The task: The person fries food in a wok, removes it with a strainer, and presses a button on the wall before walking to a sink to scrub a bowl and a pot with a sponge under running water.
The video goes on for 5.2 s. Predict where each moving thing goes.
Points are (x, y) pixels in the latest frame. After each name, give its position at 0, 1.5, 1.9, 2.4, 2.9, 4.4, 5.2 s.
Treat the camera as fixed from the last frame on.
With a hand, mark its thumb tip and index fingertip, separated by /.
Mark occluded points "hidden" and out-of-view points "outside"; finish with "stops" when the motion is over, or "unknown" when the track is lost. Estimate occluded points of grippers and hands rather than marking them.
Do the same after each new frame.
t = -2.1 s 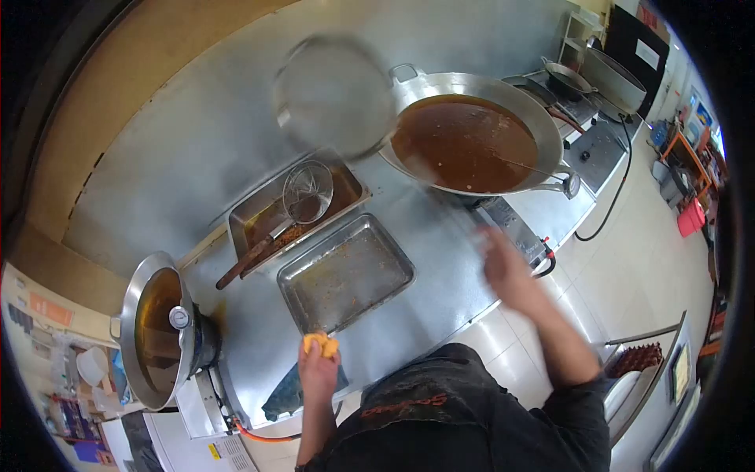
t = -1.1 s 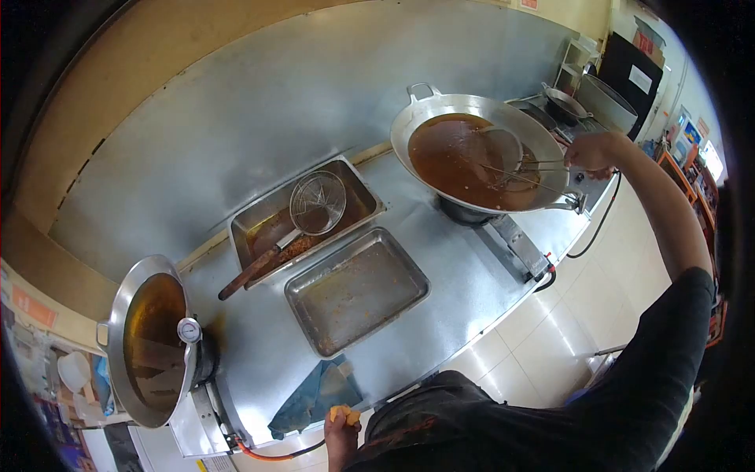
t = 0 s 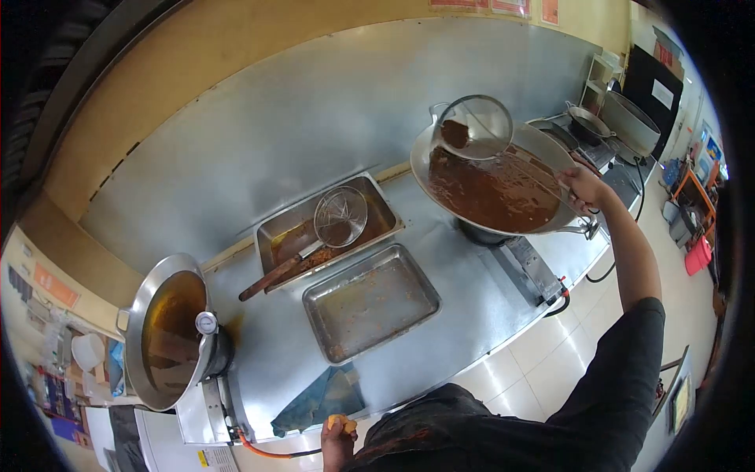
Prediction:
large fine-mesh strainer with wire handle: (477, 129) (321, 212) (324, 192) (515, 109) (517, 145) (508, 152) (513, 187)
orange food pieces: (341, 422) (303, 465) (312, 463) (349, 451) (417, 432) (417, 402) (509, 191)
left hand: (337, 418)/(342, 416) (308, 458)/(313, 454) (315, 456)/(322, 453) (346, 444)/(349, 440) (409, 425)/(410, 424) (419, 400)/(416, 393) (516, 166)/(510, 134)
right hand: (562, 178)/(556, 178) (366, 264)/(366, 250) (401, 259)/(398, 245) (629, 203)/(619, 194) (601, 200)/(594, 195) (645, 230)/(636, 217) (580, 305)/(569, 299)

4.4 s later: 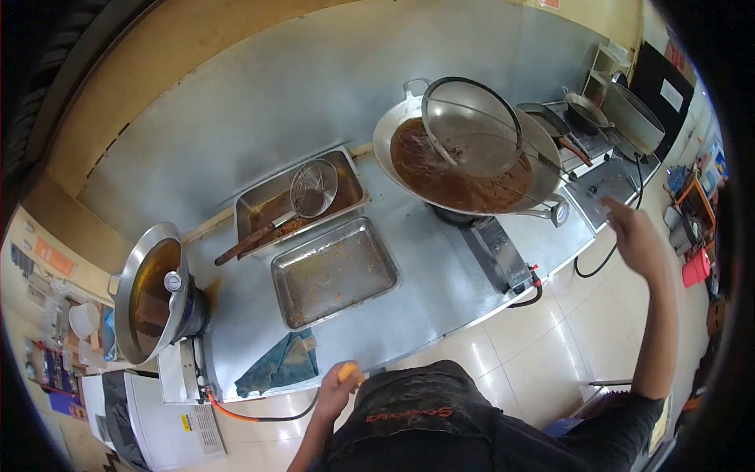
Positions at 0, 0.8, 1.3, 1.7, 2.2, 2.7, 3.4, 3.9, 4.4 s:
large fine-mesh strainer with wire handle: (472, 127) (471, 163) (475, 163) (470, 157) (464, 174) (464, 174) hidden hidden hidden
orange food pieces: (349, 373) (467, 168) (499, 173) (498, 163) hidden hidden hidden hidden hidden
left hand: (356, 372)/(356, 365) (465, 139)/(462, 107) (285, 358)/(275, 347) (343, 456)/(338, 458) (292, 407)/(269, 397) (293, 373)/(277, 359) outside outside outside
right hand: (617, 221)/(607, 205) (517, 297)/(510, 288) (494, 256)/(492, 249) (499, 273)/(488, 256) (479, 397)/(484, 391) (385, 410)/(395, 403) (361, 416)/(362, 413) (347, 422)/(352, 417) (93, 381)/(95, 377)

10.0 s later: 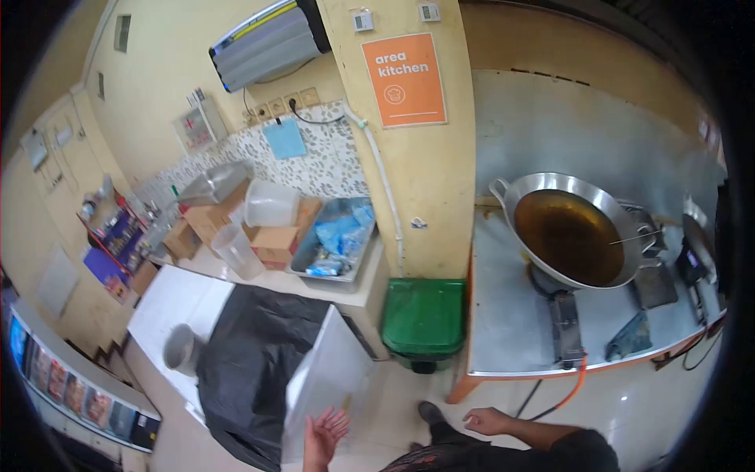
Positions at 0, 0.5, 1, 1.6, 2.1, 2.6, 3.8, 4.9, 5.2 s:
left hand: (309, 419)/(338, 414) outside (515, 442)/(506, 443) (567, 427)/(557, 425) (627, 397)/(620, 399) (633, 441)/(627, 447) (628, 437)/(621, 438) unknown
right hand: (467, 428)/(466, 421) outside outside unknown

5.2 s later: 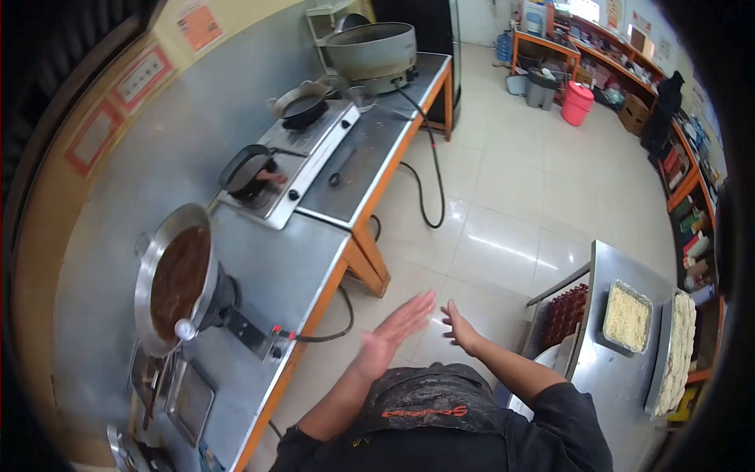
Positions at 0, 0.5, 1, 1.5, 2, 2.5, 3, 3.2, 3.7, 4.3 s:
left hand: (371, 331)/(420, 289) (459, 175)/(481, 190) (535, 140)/(531, 144) (531, 160)/(521, 160) (617, 148)/(613, 147) (644, 203)/(639, 200) (686, 245)/(683, 241) (708, 276)/(705, 275) (704, 303)/(700, 297) unknown
right hand: (441, 301)/(433, 304) (484, 172)/(480, 151) (563, 226)/(559, 231) (614, 179)/(612, 183) (618, 256)/(611, 263) (677, 282)/(671, 287) (666, 321)/(661, 324) (664, 338)/(661, 333) unknown

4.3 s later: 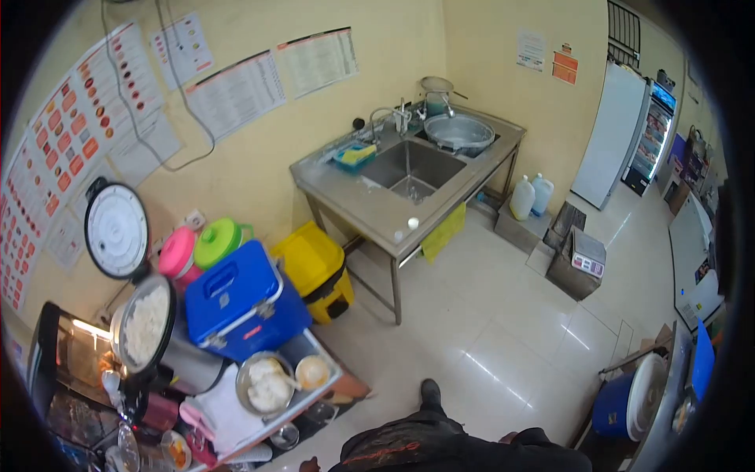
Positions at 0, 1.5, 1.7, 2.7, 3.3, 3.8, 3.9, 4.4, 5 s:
green scouring sponge: hidden (427, 109) (427, 109) (411, 120) (469, 127) (472, 114) stops
left hand: (321, 442)/(320, 449) (434, 298)/(427, 304) (445, 222)/(436, 219) (449, 170)/(439, 167) (457, 145)/(448, 145) (419, 112)/(413, 119) (415, 115)/(411, 122) (441, 133)/(442, 137) (444, 142)/(440, 145)
right hand: (496, 445)/(500, 443) (473, 189)/(471, 192) (456, 157)/(455, 160) (413, 121)/(413, 122) (470, 140)/(467, 143) (474, 123)/(470, 129) (477, 124)/(473, 130) stops

